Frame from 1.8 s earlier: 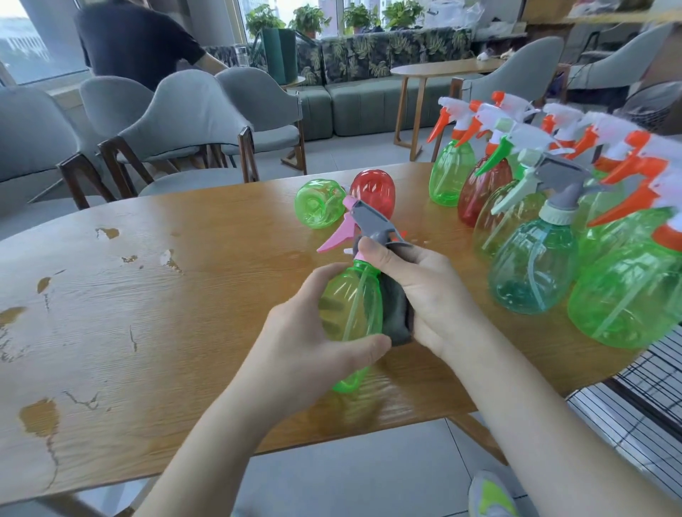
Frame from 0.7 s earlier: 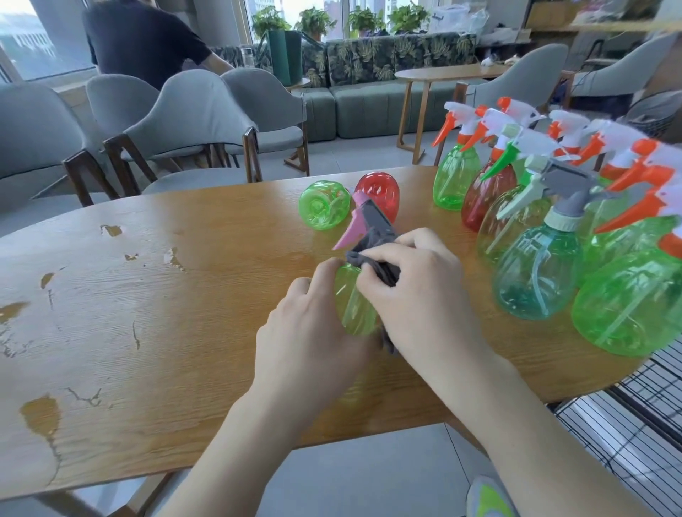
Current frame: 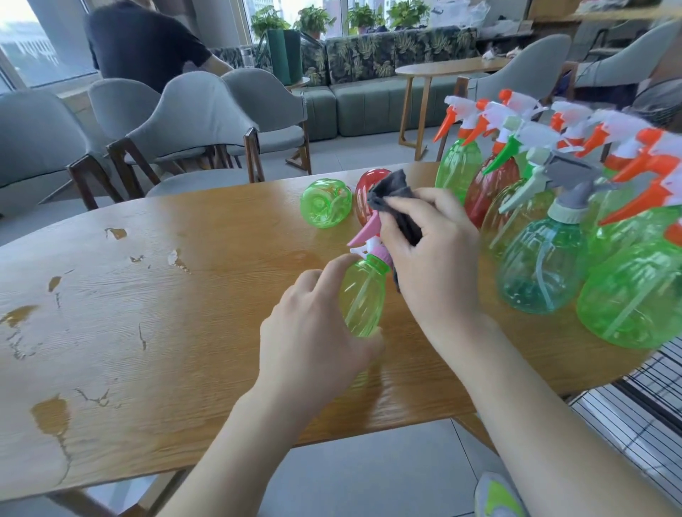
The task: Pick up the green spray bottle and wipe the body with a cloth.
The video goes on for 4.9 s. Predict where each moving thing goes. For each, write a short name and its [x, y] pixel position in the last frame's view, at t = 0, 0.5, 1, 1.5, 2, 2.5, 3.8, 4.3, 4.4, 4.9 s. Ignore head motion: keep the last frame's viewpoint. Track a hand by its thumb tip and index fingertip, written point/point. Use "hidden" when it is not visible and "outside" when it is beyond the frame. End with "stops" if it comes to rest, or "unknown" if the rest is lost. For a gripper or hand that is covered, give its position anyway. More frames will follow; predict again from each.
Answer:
green spray bottle with pink and grey sprayer: [365, 284] [360, 283] [362, 282] [341, 275] [231, 250] [234, 255] stops
green spray bottle with orange and white sprayer: [326, 203] [326, 203] [326, 203] [326, 203] [326, 203] [326, 203] [341, 215] [358, 254] [364, 262] [340, 273]
dark grey cloth: [394, 208] [372, 234] [408, 234] [414, 256] [373, 308] [389, 304] [405, 304] [417, 254] [412, 241] [389, 281]
left hand: [381, 332]/[359, 251] [379, 331]/[349, 254] [378, 336]/[352, 258] [364, 329]/[329, 255] [274, 283]/[209, 242] [274, 286]/[197, 259] [305, 217]/[349, 221] [340, 263]/[376, 256] [348, 272]/[386, 264] [331, 271]/[363, 266]
right hand: [391, 211]/[392, 193] [362, 242]/[355, 229] [401, 234]/[396, 222] [407, 247]/[406, 239] [359, 269]/[353, 267] [379, 259]/[372, 260] [401, 264]/[394, 264] [420, 226]/[415, 209] [410, 223]/[405, 205] [378, 283]/[368, 267]

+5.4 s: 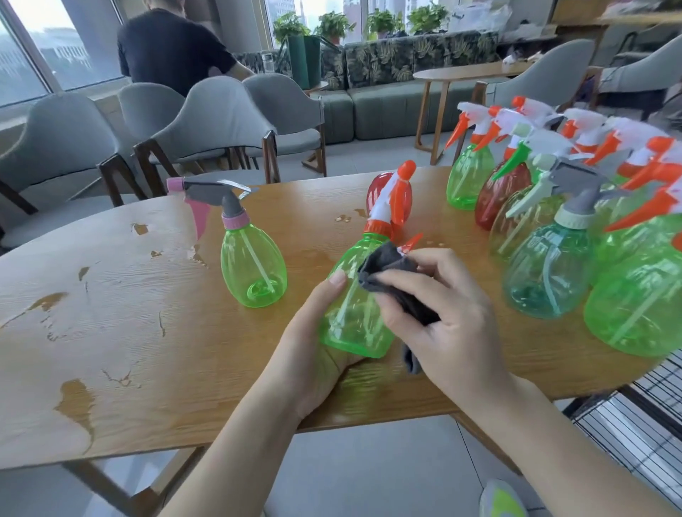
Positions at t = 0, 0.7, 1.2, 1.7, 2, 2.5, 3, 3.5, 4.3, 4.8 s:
green spray bottle with orange and white sprayer: [355, 286] [374, 299] [365, 300] [362, 277] [370, 302] [350, 298] [365, 300] [372, 299] [363, 299] [358, 286]
dark grey cloth: [394, 281] [420, 266] [400, 274] [359, 314] [413, 268] [387, 294] [405, 270] [412, 273] [409, 273] [356, 337]
left hand: [343, 274]/[377, 272] [349, 283]/[386, 276] [352, 282]/[378, 281] [337, 278]/[386, 295] [342, 277]/[383, 278] [345, 282]/[384, 286] [353, 279]/[386, 277] [360, 283]/[384, 282] [344, 279]/[382, 276] [332, 274]/[383, 305]
right hand: [385, 285]/[379, 269] [407, 262]/[402, 243] [390, 285]/[382, 268] [354, 317]/[348, 303] [403, 267]/[395, 247] [378, 300]/[369, 285] [400, 276]/[390, 256] [400, 277]/[392, 259] [402, 278]/[392, 258] [355, 338]/[342, 325]

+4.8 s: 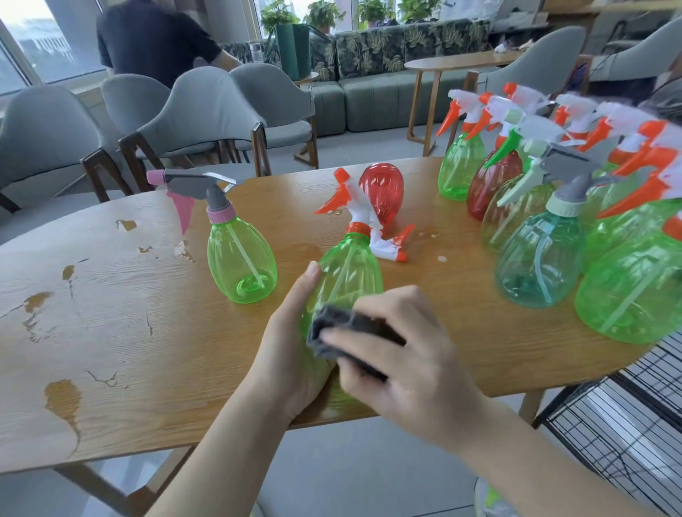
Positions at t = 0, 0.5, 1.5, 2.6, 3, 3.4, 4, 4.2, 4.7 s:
green spray bottle with orange and white sprayer: [347, 279] [362, 296] [357, 296] [350, 291] [366, 292] [351, 284] [359, 297] [365, 300] [353, 277]
dark grey cloth: [346, 330] [411, 257] [399, 259] [386, 272] [408, 265] [345, 350] [396, 269] [410, 265] [357, 314]
left hand: [321, 267]/[373, 298] [331, 274]/[373, 272] [344, 279]/[376, 275] [335, 276]/[374, 273] [350, 272]/[364, 268] [329, 270]/[375, 304] [344, 272]/[361, 273] [348, 273]/[362, 268] [330, 273]/[380, 289]
right hand: [345, 332]/[332, 319] [405, 258]/[396, 237] [394, 262]/[382, 246] [387, 277]/[371, 262] [400, 268]/[389, 249] [342, 344]/[325, 336] [394, 273]/[381, 257] [399, 268]/[388, 250] [362, 311]/[344, 300]

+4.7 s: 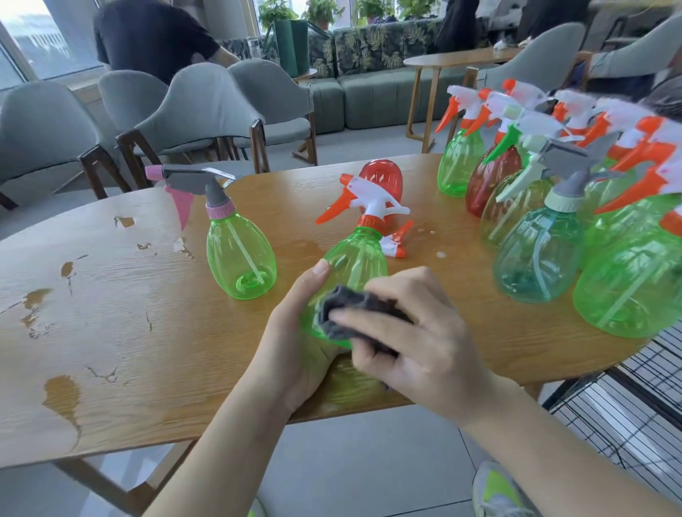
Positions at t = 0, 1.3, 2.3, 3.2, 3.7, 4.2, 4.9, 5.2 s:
green spray bottle with orange and white sprayer: [353, 272] [355, 289] [352, 272] [347, 277] [362, 291] [352, 272] [356, 287] [351, 286]
dark grey cloth: [357, 309] [397, 257] [359, 309] [347, 339] [411, 256] [369, 299] [398, 266] [383, 283]
left hand: [330, 268]/[380, 284] [340, 271]/[376, 265] [328, 264]/[379, 283] [326, 262]/[361, 278] [344, 272]/[365, 266] [340, 273]/[383, 287] [342, 267]/[363, 264] [340, 268]/[374, 274]
right hand: [361, 306]/[344, 295] [397, 261]/[384, 242] [358, 305]/[340, 293] [347, 333]/[330, 323] [403, 258]/[391, 238] [369, 304]/[351, 291] [395, 271]/[383, 248] [381, 287]/[365, 273]

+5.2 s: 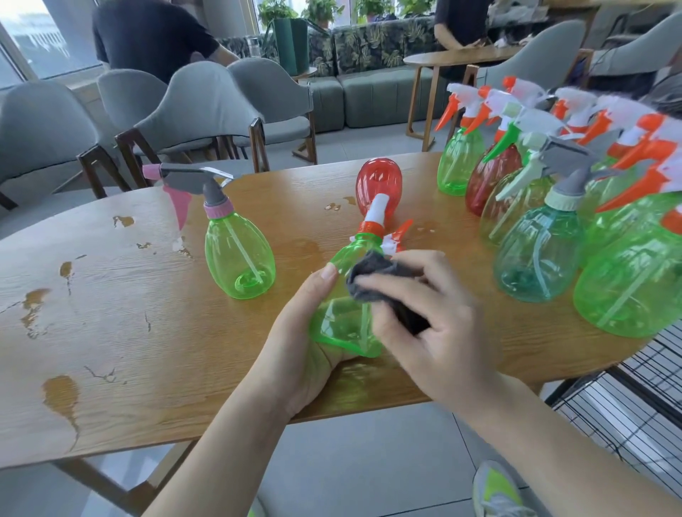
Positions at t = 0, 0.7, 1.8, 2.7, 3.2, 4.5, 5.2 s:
dark grey cloth: [382, 282] [407, 260] [403, 261] [404, 255] [393, 271] [343, 334] [404, 260]
left hand: [338, 268]/[372, 273] [334, 265]/[371, 260] [341, 276]/[357, 272] [334, 271]/[366, 270] [345, 266]/[362, 268] [321, 263]/[368, 284] [345, 268]/[358, 264]
right hand: [379, 286]/[364, 273] [400, 262]/[389, 239] [394, 271]/[382, 248] [398, 261]/[383, 241] [390, 277]/[375, 260] [344, 331]/[324, 320] [397, 264]/[386, 242]

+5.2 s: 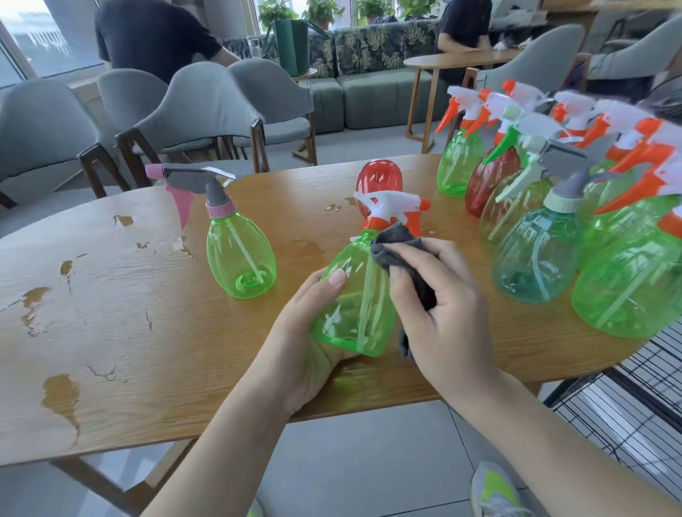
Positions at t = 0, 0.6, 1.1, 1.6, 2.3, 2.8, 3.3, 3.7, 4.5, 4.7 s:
green spray bottle with orange and white sprayer: [360, 284] [350, 284] [358, 284] [344, 279] [343, 270] [346, 279] [354, 286] [355, 273] [367, 268] [367, 265]
dark grey cloth: [405, 260] [387, 258] [404, 260] [374, 270] [362, 300] [390, 259] [400, 257] [389, 306] [423, 281] [402, 305]
left hand: [347, 268]/[358, 264] [326, 267]/[366, 266] [342, 273]/[354, 262] [335, 267]/[355, 267] [325, 268]/[373, 280] [324, 269]/[365, 257] [340, 271]/[376, 267] [342, 249]/[381, 260] [351, 228]/[359, 238] [347, 229]/[359, 244]
right hand: [398, 265]/[387, 243] [388, 265]/[375, 243] [397, 264]/[386, 241] [377, 277]/[366, 255] [364, 303]/[347, 287] [389, 254]/[375, 233] [396, 261]/[385, 236] [389, 311]/[374, 286] [422, 280]/[418, 264] [403, 303]/[397, 287]

